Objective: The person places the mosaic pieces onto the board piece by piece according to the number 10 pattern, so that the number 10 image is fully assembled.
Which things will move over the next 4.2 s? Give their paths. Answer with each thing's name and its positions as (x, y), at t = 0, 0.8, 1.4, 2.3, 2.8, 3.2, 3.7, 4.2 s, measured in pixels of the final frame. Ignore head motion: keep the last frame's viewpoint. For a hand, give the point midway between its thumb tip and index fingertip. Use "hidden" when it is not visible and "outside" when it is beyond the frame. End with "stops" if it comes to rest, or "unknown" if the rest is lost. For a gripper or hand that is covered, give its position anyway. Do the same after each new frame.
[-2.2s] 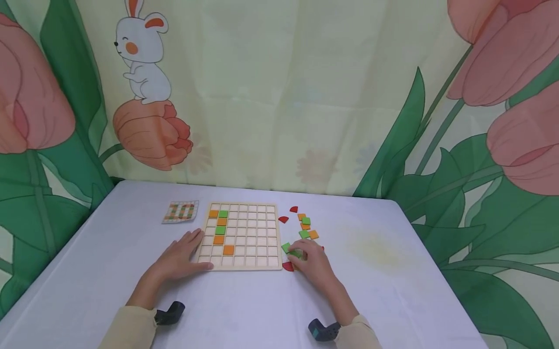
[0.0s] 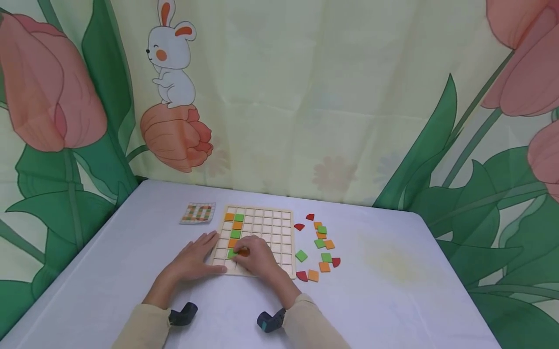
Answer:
orange square tile: (314, 275) (314, 275) (314, 275) (314, 275) (313, 274) (300, 261) (268, 250) (246, 251)
right hand: (234, 256) (247, 254) (281, 257) (316, 277) (315, 275) (303, 263) (271, 252) (248, 254)

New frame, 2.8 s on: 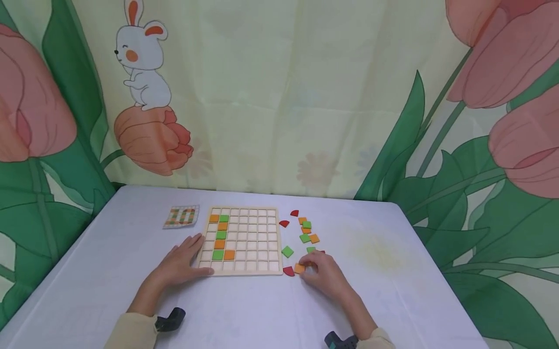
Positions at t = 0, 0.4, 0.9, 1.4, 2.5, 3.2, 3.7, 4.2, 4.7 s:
orange square tile: (299, 269) (285, 257) (254, 249) (232, 252) (207, 255) stops
right hand: (301, 270) (288, 259) (256, 251) (234, 254) (210, 256) (211, 254) (232, 248) (258, 239) (281, 229)

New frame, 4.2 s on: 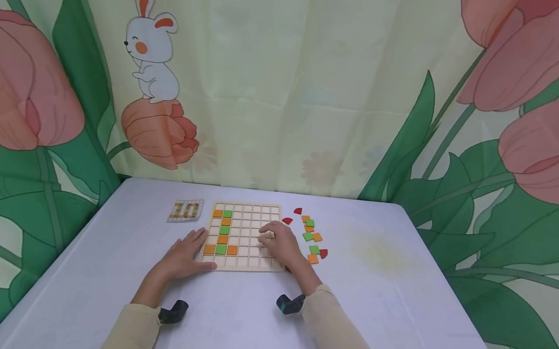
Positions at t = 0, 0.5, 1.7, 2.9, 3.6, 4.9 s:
red quarter-circle tile: (287, 220) hidden (286, 219) (251, 218) stops
right hand: (261, 236) (285, 227) (289, 220) (255, 219) (250, 217) (291, 218)

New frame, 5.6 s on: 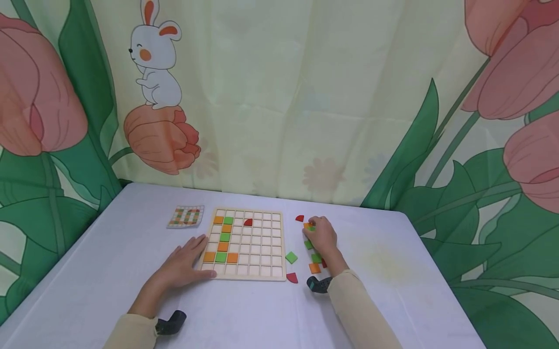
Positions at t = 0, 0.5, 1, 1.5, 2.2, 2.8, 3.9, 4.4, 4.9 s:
orange square tile: (307, 226) (300, 226) (278, 225) (264, 224) (256, 224) stops
right hand: (308, 227) (303, 227) (280, 227) (266, 227) (260, 225) (273, 221) (299, 220) (295, 223) (293, 223)

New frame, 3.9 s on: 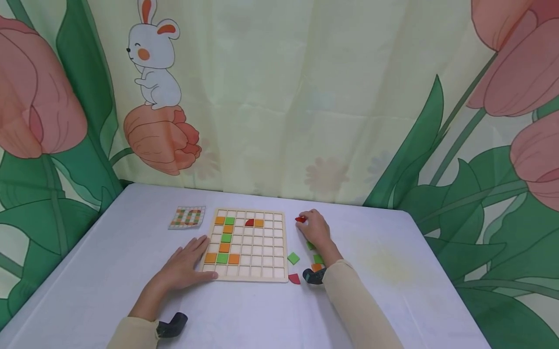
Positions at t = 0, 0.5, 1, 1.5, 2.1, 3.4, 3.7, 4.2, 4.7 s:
red quarter-circle tile: (300, 219) (296, 222) (295, 221) (289, 220) (272, 222) (268, 224) stops
right hand: (301, 220) (297, 223) (294, 223) (287, 222) (270, 224) (276, 223) (287, 226) (302, 233) (312, 244)

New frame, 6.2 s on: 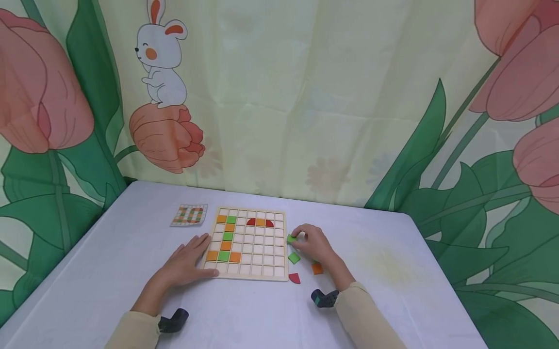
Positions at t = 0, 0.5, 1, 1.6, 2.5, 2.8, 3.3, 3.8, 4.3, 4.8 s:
green square tile: (291, 239) (274, 234) (269, 232) stops
green square tile: (313, 230) (313, 230) (313, 230) (313, 229) (313, 228) (311, 228) (301, 228) (287, 228) (268, 230) (254, 232)
right hand: (293, 241) (278, 237) (272, 234) (293, 230) (316, 229) (315, 229) (305, 229) (289, 229) (271, 230) (258, 233)

